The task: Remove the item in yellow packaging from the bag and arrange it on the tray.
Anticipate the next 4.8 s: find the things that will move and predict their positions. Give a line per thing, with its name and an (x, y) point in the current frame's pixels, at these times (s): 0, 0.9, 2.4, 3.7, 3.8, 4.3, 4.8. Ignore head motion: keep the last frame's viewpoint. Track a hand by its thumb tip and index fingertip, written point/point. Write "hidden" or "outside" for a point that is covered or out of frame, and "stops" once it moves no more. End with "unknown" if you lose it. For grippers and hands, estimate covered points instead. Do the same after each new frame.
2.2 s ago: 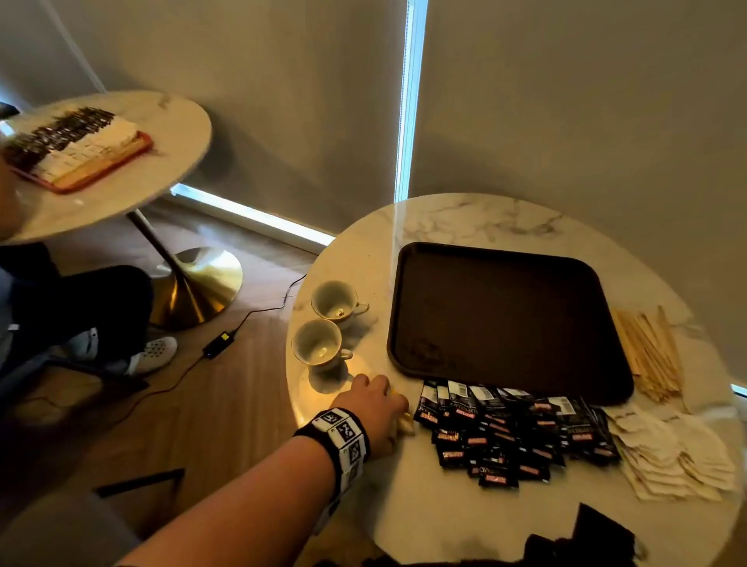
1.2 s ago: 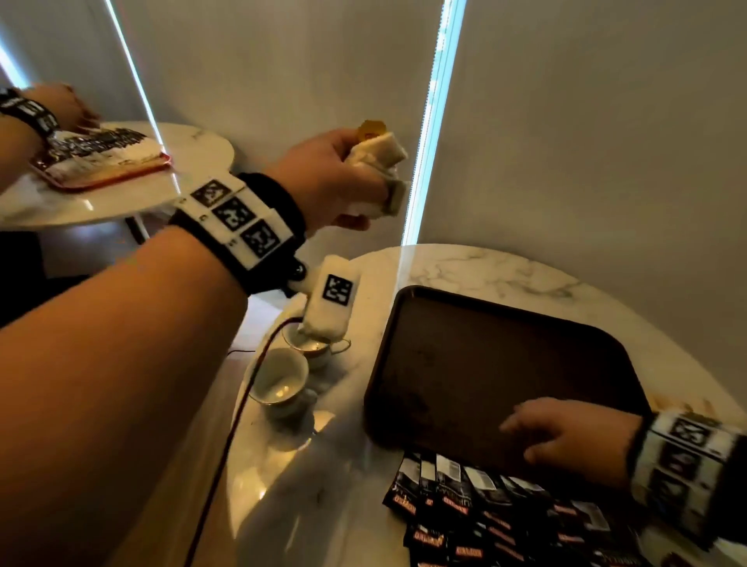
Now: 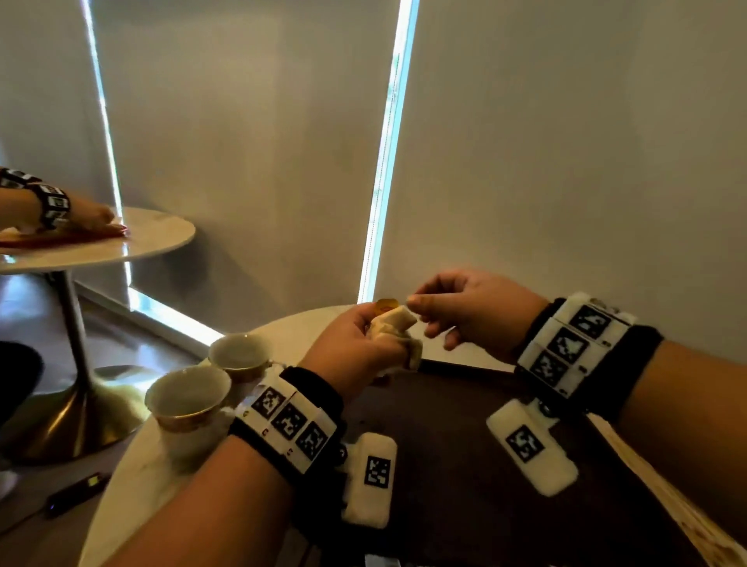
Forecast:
bunch of tea bags: (397, 333) (356, 342) (331, 318) (345, 347) (344, 347) (336, 334) (339, 339)
tea bag with yellow tag: hidden (363, 316) (346, 375) stops
tea bag with yellow tag: hidden hidden (322, 295) (343, 313) (347, 310) (384, 321) (361, 377)
left hand: (410, 352)/(405, 314) (367, 344)/(368, 317) (312, 287)/(320, 291) (344, 309)/(345, 305) (343, 308)/(344, 306) (329, 303)/(329, 301) (332, 306)/(333, 304)
right hand: (405, 303)/(409, 302) (388, 325)/(378, 315) (385, 370)/(376, 358) (355, 315)/(355, 306) (357, 309)/(359, 301) (396, 318)/(396, 309) (369, 373)/(384, 374)

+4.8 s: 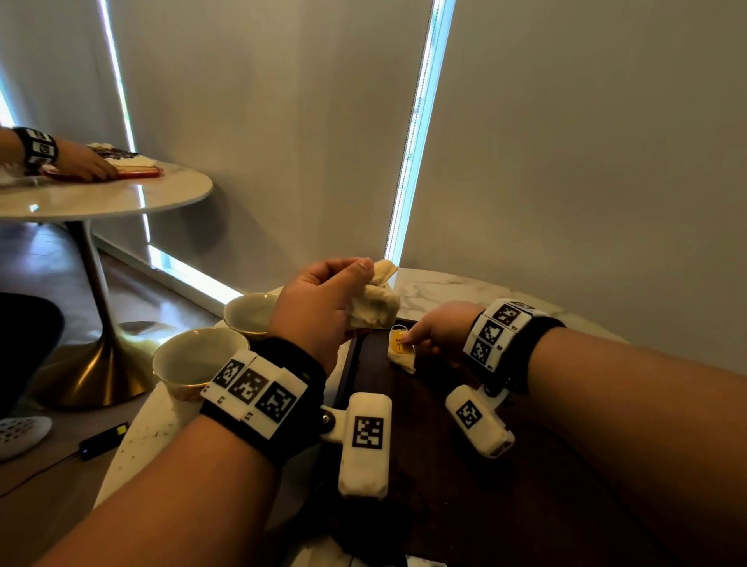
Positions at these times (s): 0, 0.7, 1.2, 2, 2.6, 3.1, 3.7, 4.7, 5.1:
bunch of tea bags: (375, 303) (375, 302) (378, 304) (385, 317) (384, 322) (377, 318) (369, 304) stops
tea bag with yellow tag: hidden hidden hidden hidden (395, 285) (398, 292) (442, 271) (404, 351) (402, 354)
left hand: (367, 264)/(368, 262) (368, 262)/(367, 261) (372, 266)/(371, 265) (387, 281)/(382, 270) (378, 269)/(378, 266) (364, 267)/(367, 268) (349, 261)/(351, 259) stops
right hand: (402, 343)/(420, 345) (407, 342)/(408, 339) (412, 330)/(414, 329) (421, 273)/(413, 282) (401, 290)/(394, 270) (406, 289)/(406, 278) (452, 260)/(450, 250) (412, 341)/(414, 336) (389, 355)/(394, 356)

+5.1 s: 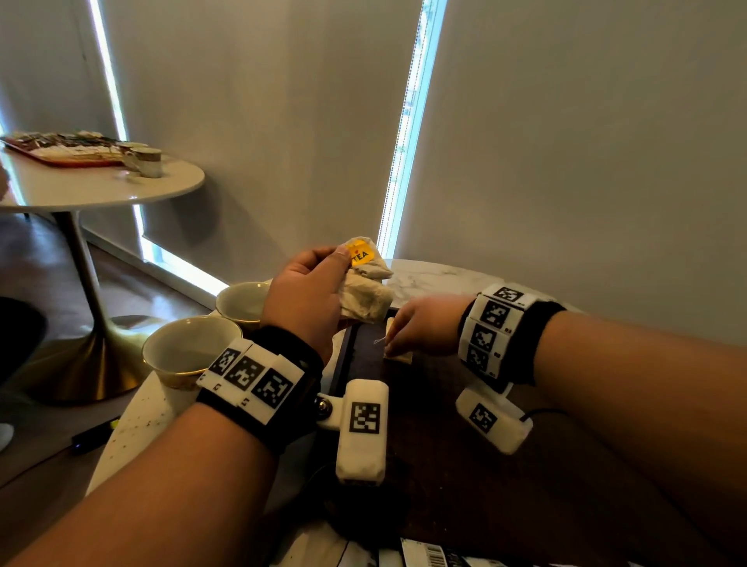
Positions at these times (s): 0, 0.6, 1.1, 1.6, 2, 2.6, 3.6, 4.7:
bunch of tea bags: (365, 292) (373, 309) (374, 313) (372, 308) (371, 300) (364, 291) (364, 289) (371, 294)
tea bag with yellow tag: (365, 257) (382, 272) (391, 277) (402, 279) (415, 287) (434, 304) (400, 340) (399, 346)
left hand: (345, 249)/(346, 248) (363, 257)/(367, 260) (367, 266)/(372, 263) (365, 268)/(366, 257) (362, 266)/(363, 257) (351, 258)/(352, 250) (349, 254)/(348, 246) (356, 258)/(354, 249)
right hand: (383, 344)/(388, 345) (380, 251)/(376, 251) (393, 268)/(392, 258) (406, 266)/(397, 257) (414, 275)/(404, 264) (434, 295)/(420, 285) (405, 335)/(409, 330) (382, 236)/(390, 247)

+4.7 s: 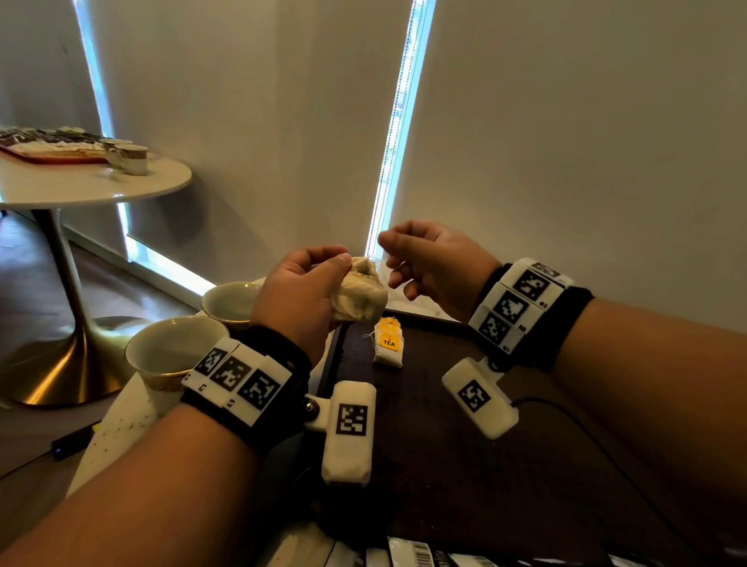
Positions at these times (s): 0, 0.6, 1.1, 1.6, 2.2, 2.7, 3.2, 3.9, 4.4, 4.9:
bunch of tea bags: (360, 293) (356, 292) (349, 285) (351, 287) (346, 295) (348, 298) (341, 268) stops
plain white tea bag: hidden (369, 278) (380, 286) (385, 281) (375, 287) (381, 285) (394, 271) (359, 320) (356, 323) (361, 317)
left hand: (345, 257)/(343, 249) (374, 279)/(378, 266) (347, 279)/(351, 252) (349, 272)/(354, 265) (357, 274)/(361, 270) (362, 268)/(366, 272) (340, 257)/(342, 250) stops
right hand: (371, 235)/(379, 247) (373, 285)/(373, 272) (384, 291)/(385, 270) (395, 282)/(379, 270) (389, 295)/(372, 272) (396, 297)/(376, 271) (412, 285)/(397, 265) (361, 309)/(365, 315) (369, 309)/(362, 310) (374, 296)/(375, 298)

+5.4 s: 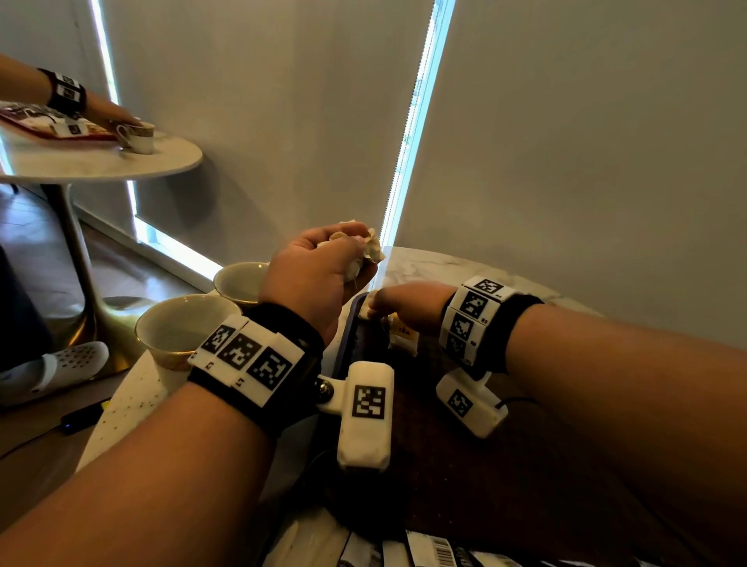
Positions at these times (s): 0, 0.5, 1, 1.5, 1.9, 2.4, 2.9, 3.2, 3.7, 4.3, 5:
bunch of tea bags: (361, 249) (373, 264) (373, 273) (366, 277) (368, 279) (359, 254) stops
plain white tea bag: hidden hidden (390, 256) (397, 247) (394, 251) (397, 282) (373, 310) (374, 311) (371, 304) (376, 308) (371, 305)
left hand: (358, 243)/(363, 230) (368, 249)/(380, 238) (371, 260)/(384, 245) (370, 253)/(378, 249) (373, 249)/(368, 253) (351, 233)/(353, 229) stops
right hand: (381, 300)/(378, 307) (403, 226)/(406, 235) (393, 262)/(393, 251) (407, 245)/(411, 237) (406, 263)/(414, 237) (403, 291)/(396, 273) (381, 306)/(377, 298) (382, 302)/(393, 298) (381, 301)/(388, 293) (377, 271)/(380, 275) (372, 279)/(365, 307)

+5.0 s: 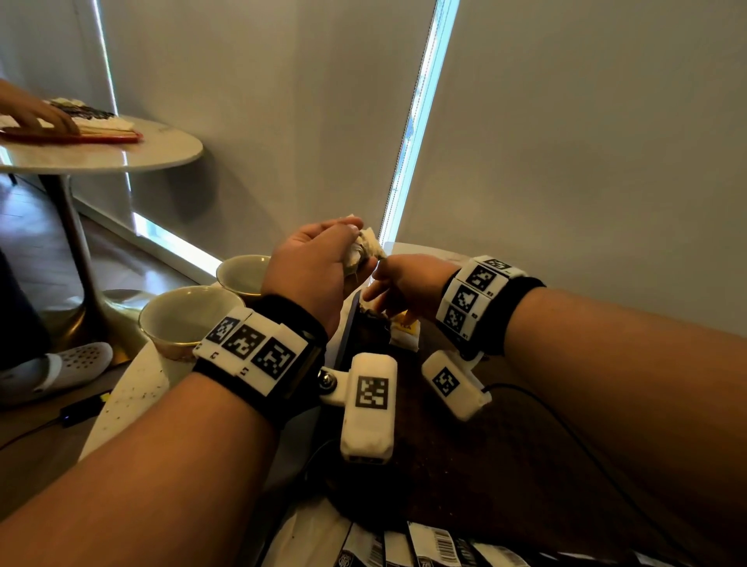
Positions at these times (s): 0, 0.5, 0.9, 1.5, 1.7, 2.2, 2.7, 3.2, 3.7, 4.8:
bunch of tea bags: (362, 249) (360, 253) (366, 253) (360, 260) (360, 261) (365, 255) (360, 242) (362, 248) (363, 247) (367, 264)
plain white tea bag: hidden hidden (377, 250) (388, 250) (396, 245) (414, 258) (411, 277) (377, 315) stops
left hand: (353, 231)/(360, 224) (349, 225)/(362, 221) (366, 244)/(366, 232) (364, 248)/(363, 235) (364, 248)/(363, 233) (360, 245)/(360, 231) (357, 236)/(356, 224) (358, 240)/(359, 227) (358, 240)/(359, 228) (358, 232)/(373, 237)
right hand: (374, 275)/(366, 302) (402, 248)/(388, 258) (386, 255)/(382, 252) (398, 252)/(399, 245) (408, 245)/(407, 237) (425, 258)/(407, 234) (428, 269)/(418, 265) (383, 298)/(364, 294) (390, 276)/(381, 269) (395, 228)/(403, 236)

